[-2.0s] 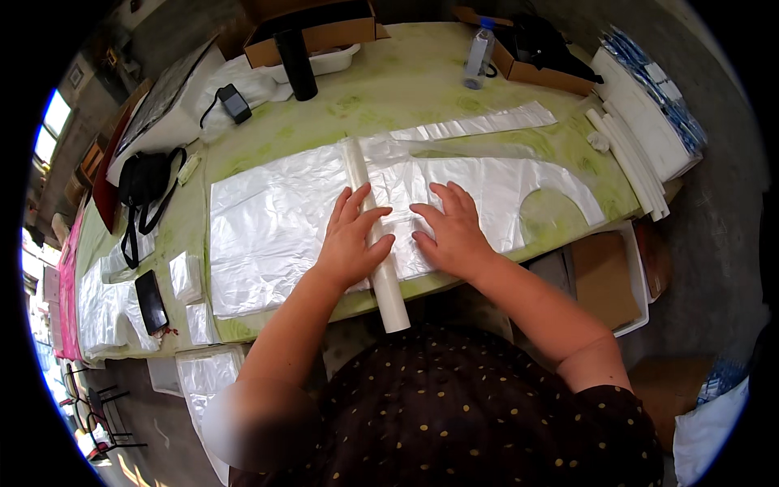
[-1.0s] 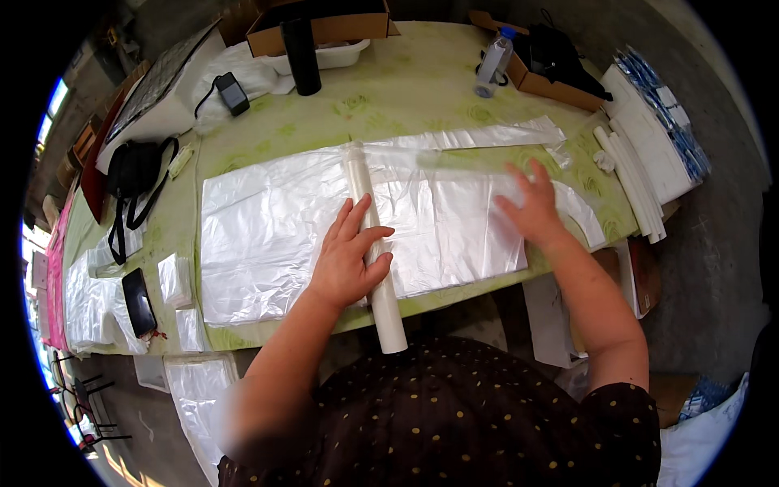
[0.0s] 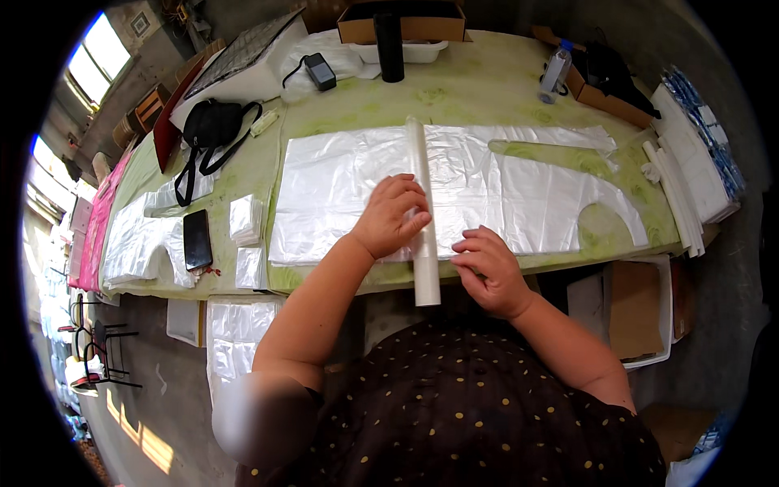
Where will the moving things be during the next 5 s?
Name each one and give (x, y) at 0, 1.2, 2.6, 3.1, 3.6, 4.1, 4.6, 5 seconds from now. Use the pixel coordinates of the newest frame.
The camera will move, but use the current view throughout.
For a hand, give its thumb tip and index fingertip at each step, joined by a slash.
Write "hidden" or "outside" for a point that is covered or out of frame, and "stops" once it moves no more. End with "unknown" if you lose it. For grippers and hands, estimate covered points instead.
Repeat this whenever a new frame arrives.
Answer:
white plastic tube: (422, 209) (285, 215) (473, 235) (479, 247) (455, 216) (464, 222) (466, 223) (520, 301)
thin white plastic apron: (383, 198) (286, 206) (466, 225) (471, 235) (446, 206) (457, 212) (460, 214) (451, 222)
left hand: (428, 219)/(426, 209) (325, 213)/(285, 181) (457, 246)/(475, 222) (467, 238)/(457, 195) (469, 196)/(449, 191) (429, 149)/(390, 135) (412, 139)/(412, 138) (403, 156)/(400, 157)
right hand: (461, 269)/(457, 260) (477, 307)/(474, 303) (482, 315)/(496, 251) (493, 318)/(498, 271) (485, 328)/(491, 274) (491, 325)/(496, 275) (497, 320)/(505, 267) (561, 377)/(560, 338)

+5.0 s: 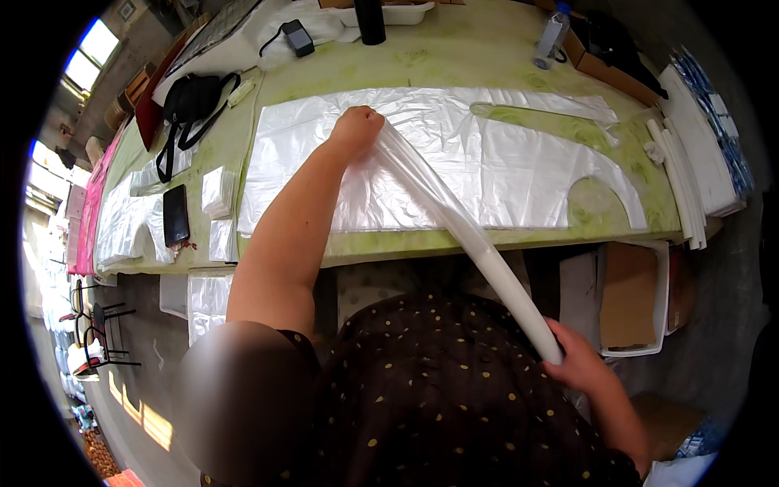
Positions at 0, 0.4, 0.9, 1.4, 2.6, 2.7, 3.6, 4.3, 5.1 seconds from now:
white plastic tube: (499, 278) (523, 312) (461, 196) (457, 123) (472, 127) stops
thin white plastic apron: (432, 189) (429, 196) (436, 230) (436, 230) (437, 193) (432, 189) (426, 221) (424, 214) (416, 199)
left hand: (380, 120)/(379, 121) (390, 110)/(373, 87) (417, 268)/(447, 224) (427, 254)/(457, 226) (422, 228)/(411, 180) (421, 225)/(404, 174) (420, 255)/(432, 213) (410, 234)/(415, 204) (396, 211)/(383, 167)
right hand: (542, 363)/(543, 321) (555, 373)/(557, 347) (538, 234)/(542, 204) (507, 171)/(507, 137) (446, 206)/(447, 204) (442, 197)/(446, 200) (449, 253)/(450, 235) (443, 227)/(445, 219) (435, 204)/(444, 207)

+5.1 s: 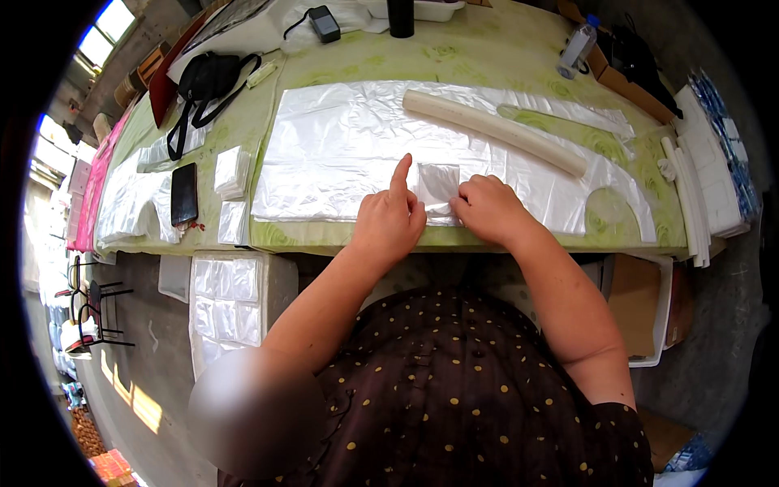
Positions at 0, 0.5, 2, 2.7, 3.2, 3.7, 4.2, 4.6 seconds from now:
thin white plastic apron: (438, 195) (437, 197) (425, 287) (442, 283) (449, 275) stops
left hand: (417, 206)/(408, 160) (438, 223)/(434, 183) (419, 264)/(421, 248) (414, 255)/(447, 258) (419, 261)/(454, 267) (431, 269)/(449, 271) (433, 271)/(448, 274) (437, 279)/(439, 254)
right hand: (457, 202)/(464, 205) (453, 199)/(460, 180) (448, 268)/(449, 254) (461, 264)/(463, 255) (471, 257)/(475, 248) (469, 257)/(474, 247) (471, 253)/(478, 241) (472, 251)/(478, 238)

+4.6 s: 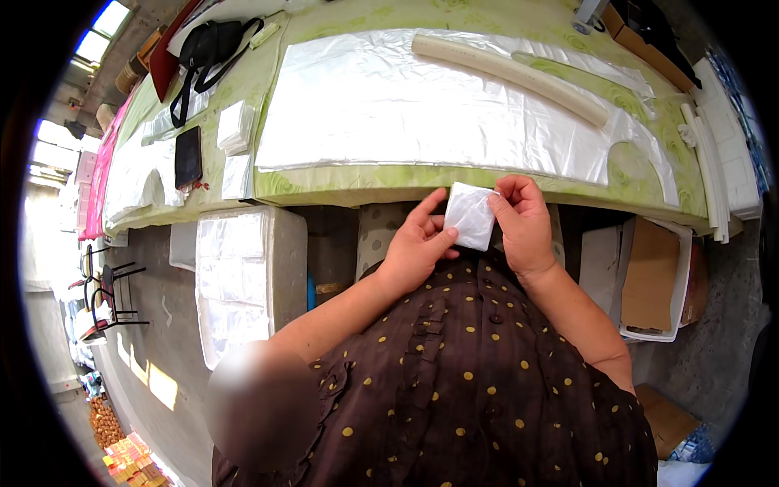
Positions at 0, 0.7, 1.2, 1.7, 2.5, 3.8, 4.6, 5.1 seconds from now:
white plastic tube: (515, 72) (515, 72) (515, 72) (515, 72) (517, 79) (531, 120) stops
thin white plastic apron: (470, 217) (450, 197) (305, 177) (234, 176) (230, 171) (234, 176) stops
thin white plastic apron: (450, 95) (450, 95) (450, 95) (450, 95) (450, 95) (469, 118) stops
left hand: (453, 227)/(454, 203) (445, 225)/(441, 193) (287, 176)/(294, 164) (231, 180)/(230, 173) (245, 174)/(236, 163) (569, 171)/(564, 157) (572, 140)/(563, 137) (589, 119)/(578, 115)
right hand: (490, 197)/(496, 183) (483, 205)/(490, 186) (476, 222)/(479, 202) (470, 223)/(471, 212) (587, 129)/(591, 109) (572, 210)/(574, 193) (585, 181)/(587, 165) (592, 132)/(603, 98)

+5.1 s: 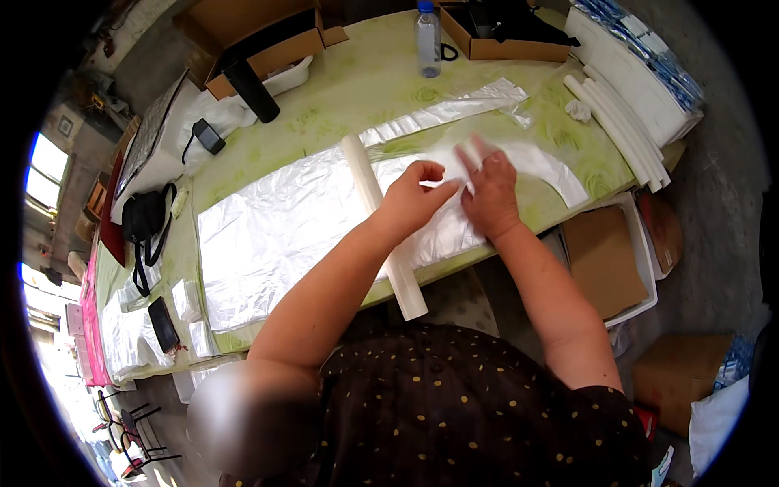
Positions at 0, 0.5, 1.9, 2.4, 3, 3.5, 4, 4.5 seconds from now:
white plastic tube: (382, 224) (382, 224) (318, 245) (308, 249) (309, 251) (305, 252) (273, 267) (231, 277)
thin white plastic apron: (359, 217) (346, 226) (328, 235) (325, 242) (326, 238) (297, 240) (275, 246) (245, 255)
left hand: (449, 182)/(441, 179) (294, 180)/(288, 168) (339, 252)/(339, 233) (327, 276)/(329, 248) (326, 272)/(329, 246) (297, 269)/(291, 246) (306, 282)/(294, 261) (263, 282)/(239, 252)
right hand: (466, 183)/(459, 148) (477, 174)/(479, 146) (370, 247)/(360, 229) (386, 153)/(400, 124) (415, 181)/(420, 152) (319, 286)/(299, 257) (377, 307)/(361, 304) (382, 322)/(369, 322)

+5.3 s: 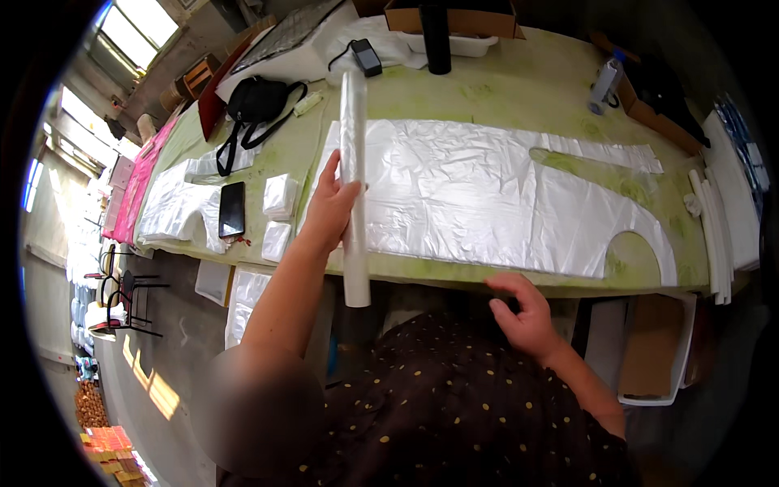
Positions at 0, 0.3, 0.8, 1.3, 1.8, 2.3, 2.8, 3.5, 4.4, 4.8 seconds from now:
white plastic tube: (353, 185) (458, 204) (487, 221) (503, 242) (541, 308) (581, 342) (524, 242) (565, 182) stops
thin white plastic apron: (353, 174) (457, 193) (484, 211) (500, 232) (501, 234) (502, 230) (494, 258) (495, 272) (493, 226) (489, 225)
left hand: (356, 187)/(341, 159) (454, 195)/(431, 161) (488, 233)/(475, 190) (471, 150)/(465, 151) (464, 158)/(463, 159) (476, 165)/(464, 134) (474, 290)/(509, 271) (485, 286)/(505, 256) (502, 273)/(505, 219) (501, 274)/(501, 215)
right hand: (493, 305)/(490, 284) (456, 302)/(484, 238) (492, 308)/(507, 257) (514, 333)/(528, 282) (555, 394)/(567, 351) (582, 412)/(594, 389) (584, 285)/(590, 258) (509, 280)/(509, 262) (506, 250)/(514, 224) (505, 249)/(511, 220)

